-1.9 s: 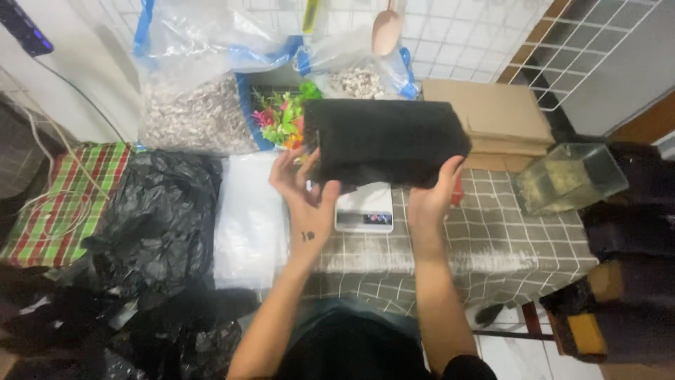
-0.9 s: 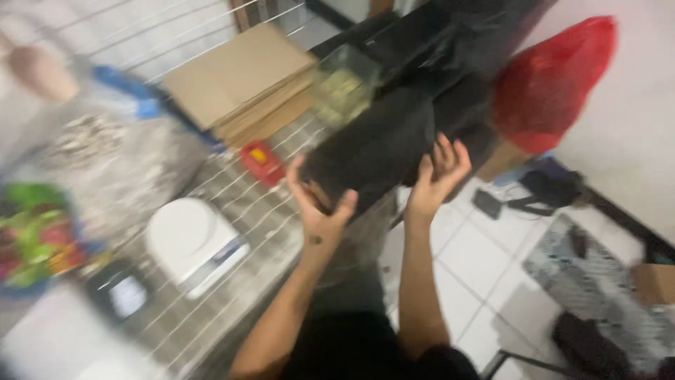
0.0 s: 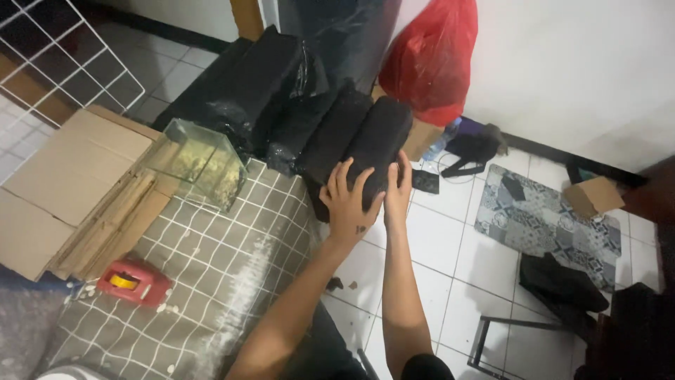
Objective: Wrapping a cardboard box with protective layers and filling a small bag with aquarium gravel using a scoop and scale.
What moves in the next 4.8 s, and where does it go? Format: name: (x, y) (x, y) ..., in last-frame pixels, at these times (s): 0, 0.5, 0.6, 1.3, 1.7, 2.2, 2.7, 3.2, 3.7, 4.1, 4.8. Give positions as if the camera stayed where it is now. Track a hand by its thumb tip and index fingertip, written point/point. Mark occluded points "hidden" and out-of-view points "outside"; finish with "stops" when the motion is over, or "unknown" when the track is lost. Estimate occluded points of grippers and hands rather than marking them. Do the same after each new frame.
black plastic-wrapped box: (377, 146) (365, 161) stops
left hand: (384, 192)/(373, 170) (280, 204)/(271, 186) (223, 234)/(221, 216) outside outside outside outside outside outside outside outside
right hand: (394, 163)/(402, 151) (290, 205)/(285, 195) (232, 232)/(223, 222) outside outside outside outside outside outside (4, 322)/(6, 298) outside

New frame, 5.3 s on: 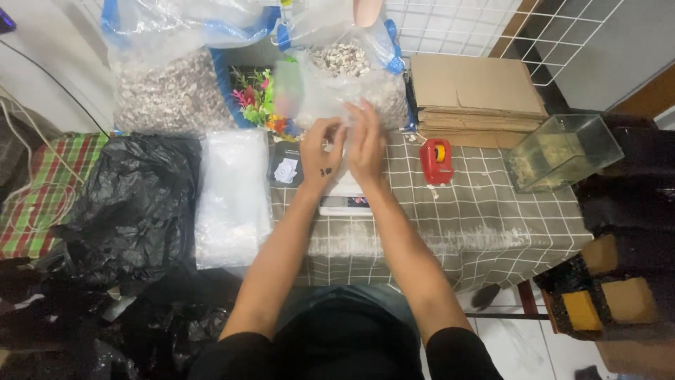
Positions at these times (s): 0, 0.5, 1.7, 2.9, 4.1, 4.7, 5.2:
small clear plastic bag: (319, 97) (324, 101) (345, 116) (330, 112) (340, 128) (336, 127) (347, 132)
left hand: (347, 127)/(344, 120) (323, 121)/(330, 116) (338, 125)/(332, 108) (323, 124)/(320, 109) (328, 130)/(328, 117) (318, 125)/(317, 115) (336, 131)/(334, 116)
right hand: (361, 122)/(360, 100) (342, 124)/(343, 124) (361, 117)/(362, 107) (336, 132)/(340, 114) (348, 123)/(350, 119) (329, 142)/(350, 116) (358, 124)/(363, 114)

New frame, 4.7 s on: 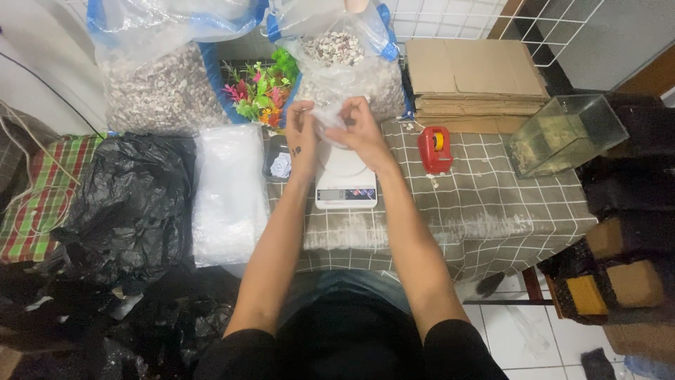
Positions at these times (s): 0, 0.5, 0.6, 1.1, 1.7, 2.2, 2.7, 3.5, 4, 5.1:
small clear plastic bag: (329, 118) (341, 122) (336, 126) (347, 122) (338, 127) (329, 122) (336, 117) (334, 78) (304, 22) (302, 19)
pale pink plastic scoop: (356, 5) (356, 5) (356, 5) (356, 5) (356, 5) (356, 5) (356, 5) (356, 5) outside (376, 45)
left hand: (311, 117)/(309, 106) (329, 122)/(326, 106) (321, 120)/(318, 107) (337, 121)/(333, 115) (329, 119)/(334, 117) (314, 122)/(319, 123) (328, 121)/(334, 115) (321, 89)/(321, 68) (303, 30)/(305, 6) (303, 21)/(298, 11)
right hand: (322, 134)/(342, 106) (352, 114)/(356, 104) (341, 123)/(346, 114) (360, 109)/(374, 101) (346, 114)/(341, 115) (343, 123)/(333, 120) (334, 118)/(340, 103) (382, 54)/(390, 50) outside outside

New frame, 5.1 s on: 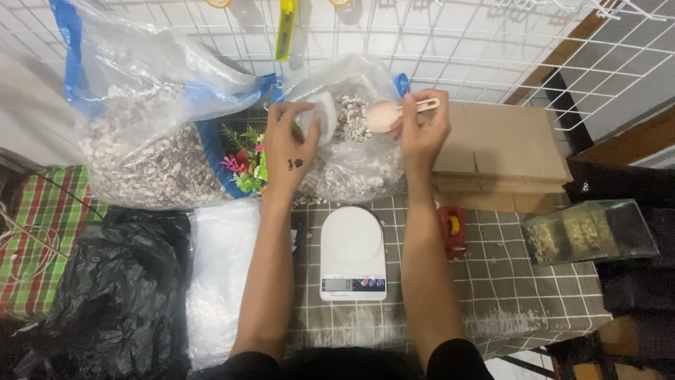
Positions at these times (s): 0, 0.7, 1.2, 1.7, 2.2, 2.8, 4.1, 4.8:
small clear plastic bag: (319, 118) (330, 127) (331, 125) (328, 120) (323, 118) (333, 124) (328, 122) (341, 123)
pale pink plastic scoop: (392, 113) (380, 124) (380, 109) (389, 108) (379, 127) (390, 110) (372, 132) (399, 106)
left hand: (319, 121)/(314, 109) (328, 129)/(327, 115) (336, 129)/(335, 115) (321, 127)/(318, 113) (314, 125)/(312, 107) (324, 132)/(327, 109) (329, 130)/(323, 111) (334, 130)/(332, 108)
right hand: (411, 98)/(415, 101) (407, 108)/(424, 97) (409, 94)/(421, 86) (405, 95)/(412, 95) (399, 103)/(402, 109) (433, 96)/(441, 90) (378, 121)/(386, 112) (437, 100)/(450, 90)

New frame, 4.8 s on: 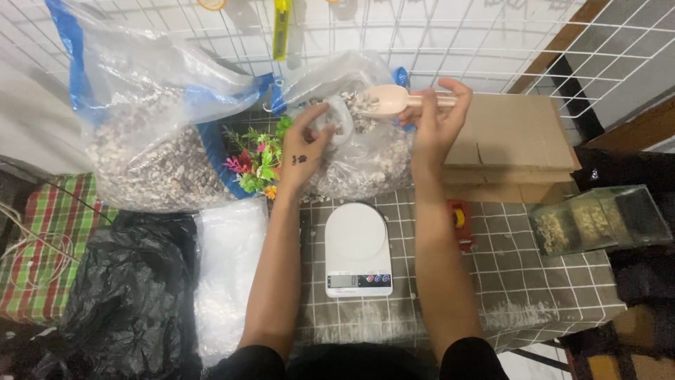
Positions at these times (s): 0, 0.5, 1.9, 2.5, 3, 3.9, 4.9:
small clear plastic bag: (336, 119) (326, 113) (337, 119) (332, 118) (326, 120) (322, 116) (331, 119)
pale pink plastic scoop: (397, 100) (371, 98) (395, 98) (386, 100) (374, 122) (385, 105) (365, 98)
left hand: (330, 127)/(328, 104) (319, 122)/(311, 95) (334, 131)/(326, 102) (322, 123)/(320, 96) (322, 126)/(320, 107) (314, 123)/(314, 99) (323, 128)/(322, 99)
right hand: (431, 91)/(444, 81) (387, 99)/(400, 80) (435, 88)/(437, 82) (407, 93)/(416, 70) (393, 100)/(396, 98) (419, 98)/(425, 94) (386, 99)/(384, 89)

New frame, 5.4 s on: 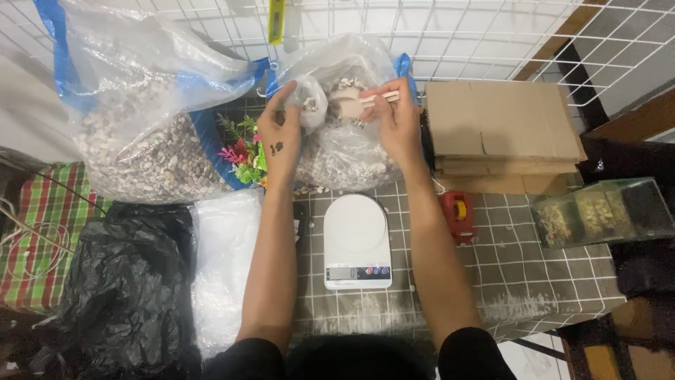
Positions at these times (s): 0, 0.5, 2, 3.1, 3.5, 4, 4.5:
small clear plastic bag: (308, 104) (316, 108) (329, 111) (329, 125) (332, 140) (344, 147) (345, 145)
pale pink plastic scoop: (355, 102) (366, 114) (375, 110) (379, 105) (385, 109) (360, 110) (347, 105)
left hand: (296, 111)/(296, 79) (306, 114)/(306, 86) (323, 109)/(321, 88) (322, 112)/(321, 116) (316, 117)/(329, 117) (333, 132)/(336, 133) (333, 126)/(331, 139)
right hand: (380, 96)/(378, 92) (388, 97)/(390, 88) (393, 87)/(390, 84) (403, 87)/(411, 69) (410, 80)/(414, 77) (379, 81)/(389, 92) (337, 88)/(343, 77)

